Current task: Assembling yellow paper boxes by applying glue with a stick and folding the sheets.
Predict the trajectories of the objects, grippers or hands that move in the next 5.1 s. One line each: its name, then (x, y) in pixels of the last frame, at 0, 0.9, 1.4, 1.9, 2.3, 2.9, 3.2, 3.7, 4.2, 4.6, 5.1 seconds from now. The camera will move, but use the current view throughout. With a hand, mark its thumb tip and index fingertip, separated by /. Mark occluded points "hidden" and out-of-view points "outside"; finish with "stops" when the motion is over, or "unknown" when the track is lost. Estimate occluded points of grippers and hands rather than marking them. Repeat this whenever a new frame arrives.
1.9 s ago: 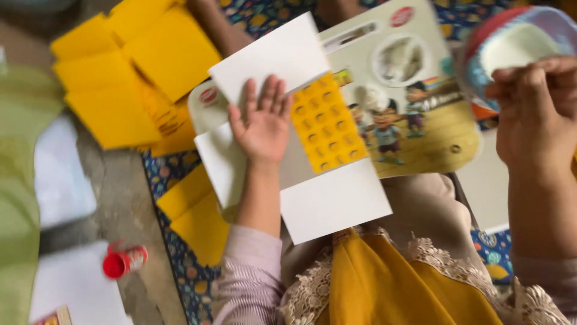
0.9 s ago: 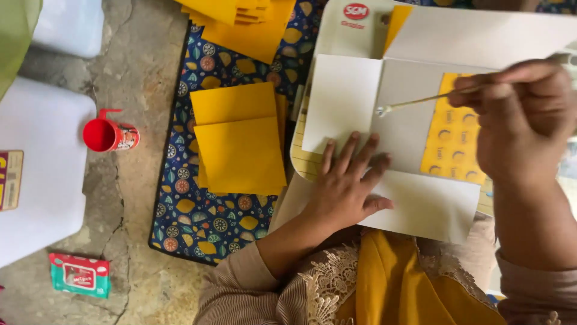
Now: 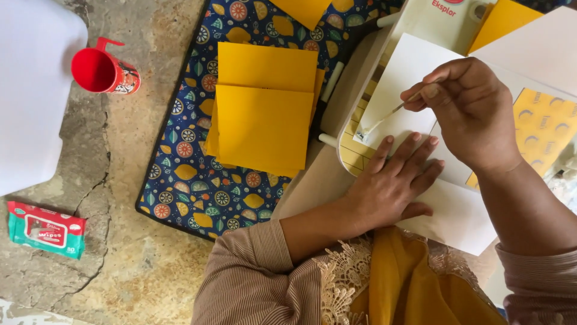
thin glue applicator stick: (397, 109) (430, 30) (392, 115) (388, 146) (401, 96) (463, 40) (501, 59) (488, 53) (434, 30) (496, 57) (453, 157)
white and yellow patterned paper box sheet: (487, 135) (480, 137) (479, 126) (480, 126) (475, 125) (474, 131) (471, 127) (471, 124) (477, 123) (472, 130) (473, 123)
left hand: (433, 210)/(439, 159) (432, 212)/(439, 162) (432, 206)/(432, 163) (433, 205)/(430, 160) (434, 208)/(437, 157) (433, 211)/(437, 162) (434, 207)/(437, 157) (435, 207)/(437, 155) (434, 206)/(437, 158) (436, 208)/(434, 160) (436, 197)/(444, 181)
right hand: (428, 89)/(431, 83) (473, 10)/(480, 8) (426, 112)/(425, 120) (411, 142)/(417, 149) (435, 79)/(446, 87) (523, 27)/(517, 19) outside/(536, 60) (537, 49)/(549, 47) (478, 21)/(497, 21) (549, 57)/(559, 50) (498, 162)/(518, 163)

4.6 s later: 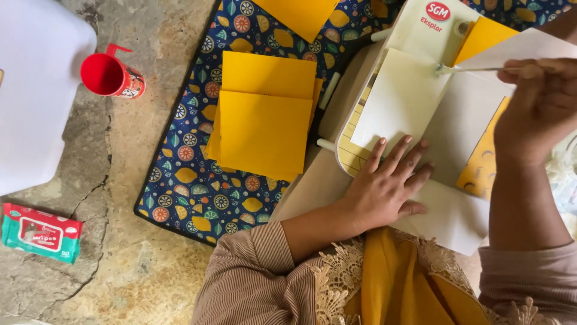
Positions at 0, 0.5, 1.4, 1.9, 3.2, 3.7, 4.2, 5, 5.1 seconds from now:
thin glue applicator stick: (487, 70) (447, 161) (412, 144) (397, 139) outside stops
white and yellow patterned paper box sheet: (464, 135) (466, 129) (470, 131) (469, 133) (476, 134) (479, 136) (502, 149) (488, 138) (491, 140)
left hand: (430, 209)/(429, 163) (430, 199)/(438, 183) (420, 207)/(434, 192) (414, 208)/(430, 195) (424, 231)/(442, 194) (431, 218)/(436, 180) (410, 199)/(408, 167) (383, 172)/(364, 134) (387, 175)/(375, 136)
right hand: (534, 70)/(543, 64) (488, 166)/(506, 167) (439, 153)/(455, 155) (418, 146)/(434, 147) outside (539, 255)/(559, 259) (526, 253)/(537, 253) (568, 259)/outside (565, 280)/(571, 289)

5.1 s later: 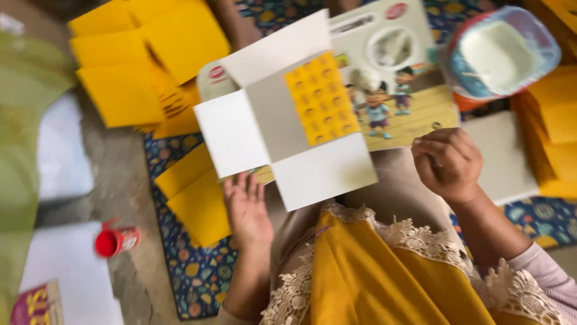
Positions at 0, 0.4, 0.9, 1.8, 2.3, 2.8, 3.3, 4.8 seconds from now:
thin glue applicator stick: (478, 81) (508, 57) (339, 90) (241, 83) (237, 99) (440, 107) (485, 105) (449, 123)
white and yellow patterned paper box sheet: (290, 110) (291, 108) (279, 116) (264, 117) (267, 115) (285, 109) (299, 107) (296, 113)
left hand: (240, 189)/(229, 171) (243, 189)/(230, 171) (237, 189)/(224, 179) (233, 190)/(225, 174) (234, 190)/(225, 174) (250, 195)/(229, 171) (258, 189)/(241, 170) (263, 129)/(255, 101)
right hand: (418, 142)/(420, 146) (498, 54)/(498, 49) (353, 86)/(357, 80) (229, 82)/(234, 82) (230, 89)/(234, 86) (423, 107)/(431, 109) (467, 119)/(465, 115) (300, 137)/(301, 86)

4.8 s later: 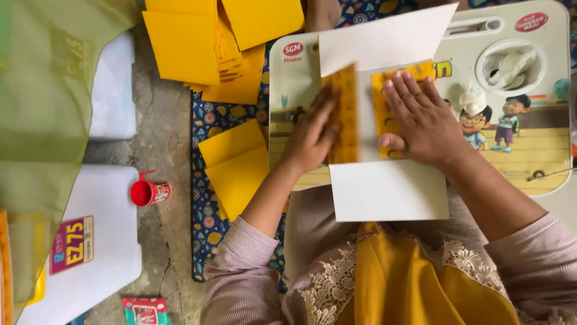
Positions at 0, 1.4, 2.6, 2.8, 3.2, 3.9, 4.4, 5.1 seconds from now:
thin glue applicator stick: (554, 173) (554, 173) (554, 173) (554, 173) (554, 173) outside outside outside
left hand: (338, 125)/(340, 93) (347, 170)/(356, 92) (330, 161)/(355, 91) (336, 159)/(360, 90) (382, 118)/(355, 93) (367, 101)/(364, 73) (394, 86)/(391, 63) (394, 87)/(391, 60)
right hand: (377, 144)/(390, 84) (370, 147)/(376, 86) (376, 136)/(381, 79) (489, 119)/(471, 80) outside outside outside outside

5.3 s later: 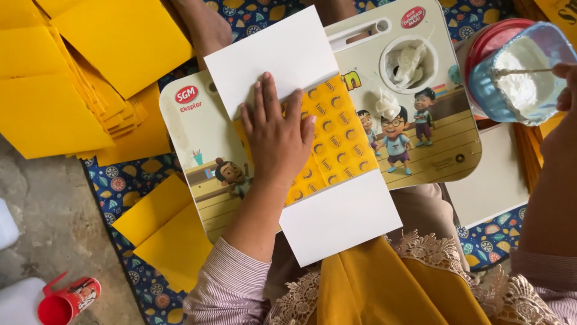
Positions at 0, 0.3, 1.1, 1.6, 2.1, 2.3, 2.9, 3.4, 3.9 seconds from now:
thin glue applicator stick: (534, 70) (481, 55) (358, 53) (327, 17) (344, 42) (351, 52) (342, 38) (339, 30) (337, 22)
left hand: (311, 114)/(298, 89) (309, 114)/(295, 93) (307, 116)/(291, 94) (305, 118)/(289, 98) (303, 118)/(288, 96) (303, 116)/(286, 100) (305, 117)/(290, 95) stops
right hand: (570, 66)/(559, 73) (518, 57)/(510, 57) (346, 51)/(349, 51) outside outside (346, 46)/(345, 55) (332, 33)/(336, 39) (347, 4)/(346, 14) (331, 23)/(329, 26)

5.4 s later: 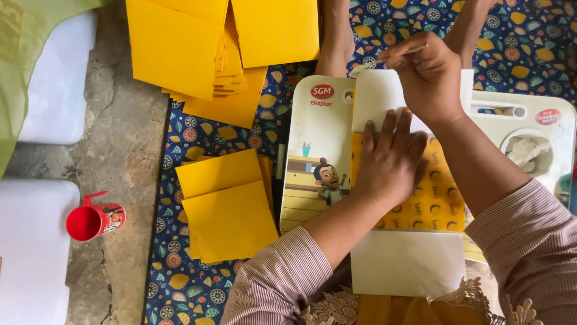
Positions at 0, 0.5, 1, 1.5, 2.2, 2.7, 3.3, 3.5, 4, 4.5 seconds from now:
thin glue applicator stick: (383, 60) (462, 69) outside outside outside outside outside outside outside (563, 148)
left hand: (423, 159)/(418, 135) (426, 162)/(421, 140) (427, 162)/(421, 136) (430, 159)/(430, 131) (431, 158)/(430, 132) (431, 158)/(429, 132) (431, 158)/(429, 132) (431, 159)/(430, 132) (432, 156)/(430, 129) (438, 157)/(423, 126)
right hand: (390, 56)/(399, 57) (480, 61)/(489, 64) outside outside outside outside outside outside outside outside

